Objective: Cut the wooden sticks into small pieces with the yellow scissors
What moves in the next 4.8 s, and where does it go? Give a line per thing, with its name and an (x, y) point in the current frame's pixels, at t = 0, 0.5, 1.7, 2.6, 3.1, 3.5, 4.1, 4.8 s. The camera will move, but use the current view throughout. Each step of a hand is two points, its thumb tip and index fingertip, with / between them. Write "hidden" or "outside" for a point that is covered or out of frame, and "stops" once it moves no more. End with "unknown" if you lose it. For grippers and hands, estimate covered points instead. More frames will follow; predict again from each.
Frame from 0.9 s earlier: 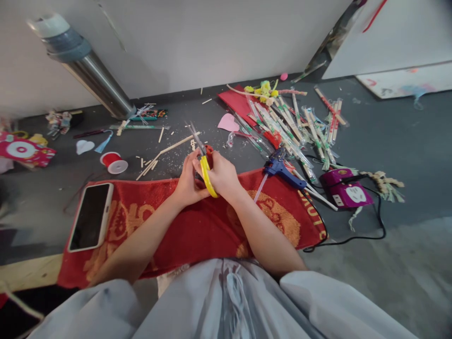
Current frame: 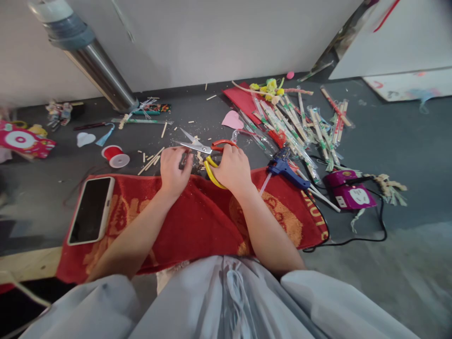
long wooden stick: (185, 151) (185, 156) (183, 151) (187, 132) (178, 141) (180, 140) (181, 140) (177, 142)
left hand: (191, 156)/(189, 152) (186, 157)/(189, 165) (186, 156)/(180, 147) (222, 188)/(206, 150) (222, 192)/(199, 149) (222, 193)/(202, 152) (219, 194)/(202, 153) (215, 192)/(206, 153)
right hand: (204, 158)/(220, 153) (201, 163)/(216, 157) (204, 161)/(215, 157) (199, 153)/(200, 166) (190, 161)/(194, 170) (189, 162)/(188, 170) (191, 160)/(194, 173) (186, 164)/(193, 170)

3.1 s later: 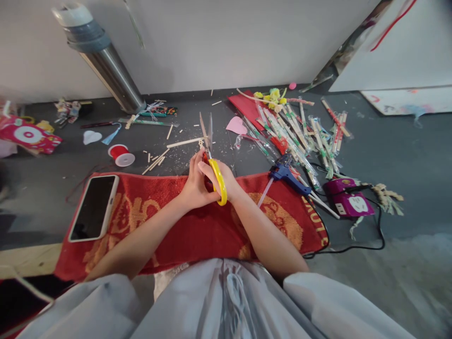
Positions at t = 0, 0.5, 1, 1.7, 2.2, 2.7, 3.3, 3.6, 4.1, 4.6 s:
long wooden stick: (186, 142) (188, 142) (189, 142) (184, 144) (184, 143) (185, 142) (189, 156) hidden hidden hidden
left hand: (226, 194)/(206, 152) (225, 195)/(208, 154) (223, 196)/(208, 156) (218, 194)/(212, 155) (218, 196)/(212, 158) (219, 191)/(211, 155) (191, 159)/(192, 154) (189, 159)/(193, 160) stops
right hand: (197, 163)/(199, 172) (196, 163)/(194, 172) (198, 162)/(200, 174) (193, 165)/(198, 172) (193, 165)/(199, 175) (198, 163)/(205, 170) (205, 165)/(219, 160) (202, 167)/(217, 162) (201, 171)/(217, 163) (205, 169)/(215, 164)

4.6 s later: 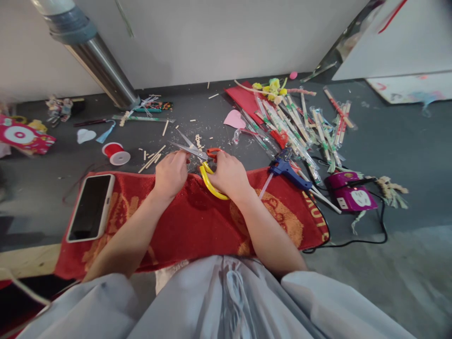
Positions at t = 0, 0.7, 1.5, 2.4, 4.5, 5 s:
left hand: (182, 158)/(189, 157) (183, 157)/(187, 160) (184, 157)/(188, 160) (184, 158)/(188, 159) (216, 186)/(205, 152) unknown
right hand: (201, 166)/(212, 160) (200, 166)/(213, 161) (204, 168)/(213, 161) (198, 169)/(213, 161) (190, 170)/(193, 164) (184, 166)/(191, 160)

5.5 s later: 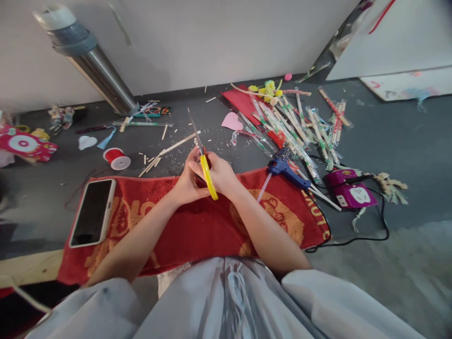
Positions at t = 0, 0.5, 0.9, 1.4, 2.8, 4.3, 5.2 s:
left hand: (213, 190)/(199, 148) (183, 158)/(183, 150) (186, 160)/(190, 163) (182, 162)/(190, 161) (181, 159)/(186, 164) (183, 158)/(187, 162) (184, 153)/(190, 160)
right hand: (190, 162)/(198, 163) (204, 159)/(216, 152) (197, 165)/(210, 157) stops

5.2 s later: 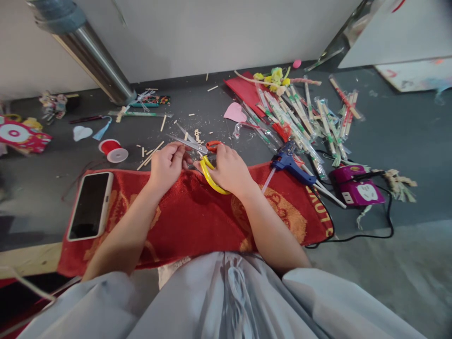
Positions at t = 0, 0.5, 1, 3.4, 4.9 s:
yellow and red handled scissors: (206, 154) (206, 155) (206, 155) (200, 154) (196, 155)
left hand: (184, 145)/(190, 153) (186, 149)/(193, 151) (184, 151)/(189, 151) (213, 187)/(203, 146) (209, 191)/(205, 151)
right hand: (195, 160)/(212, 152) (195, 159)/(212, 152) (196, 159)/(213, 156) (179, 183)/(185, 167) (184, 180)/(191, 171)

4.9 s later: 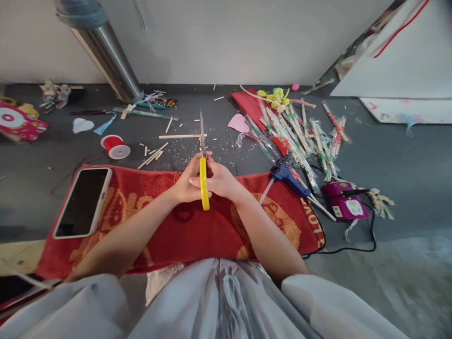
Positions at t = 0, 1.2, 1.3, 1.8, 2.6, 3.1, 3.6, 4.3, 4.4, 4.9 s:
yellow and red handled scissors: (203, 158) (188, 153) (180, 151) (174, 148) (187, 153) (194, 158) (201, 162) (197, 163) (196, 161) (190, 153)
long wooden stick: (179, 137) (160, 133) (151, 135) (141, 137) (155, 138) (165, 138) (176, 141) (170, 147) (168, 146) (164, 141)
left hand: (212, 195)/(212, 156) (210, 181)/(203, 147) (207, 179)/(198, 144) (203, 175)/(194, 147) (212, 181)/(204, 149) (217, 193)/(207, 153) (216, 196)/(207, 150) (213, 188)/(207, 151) (210, 185)/(207, 152) (201, 174)/(201, 148)

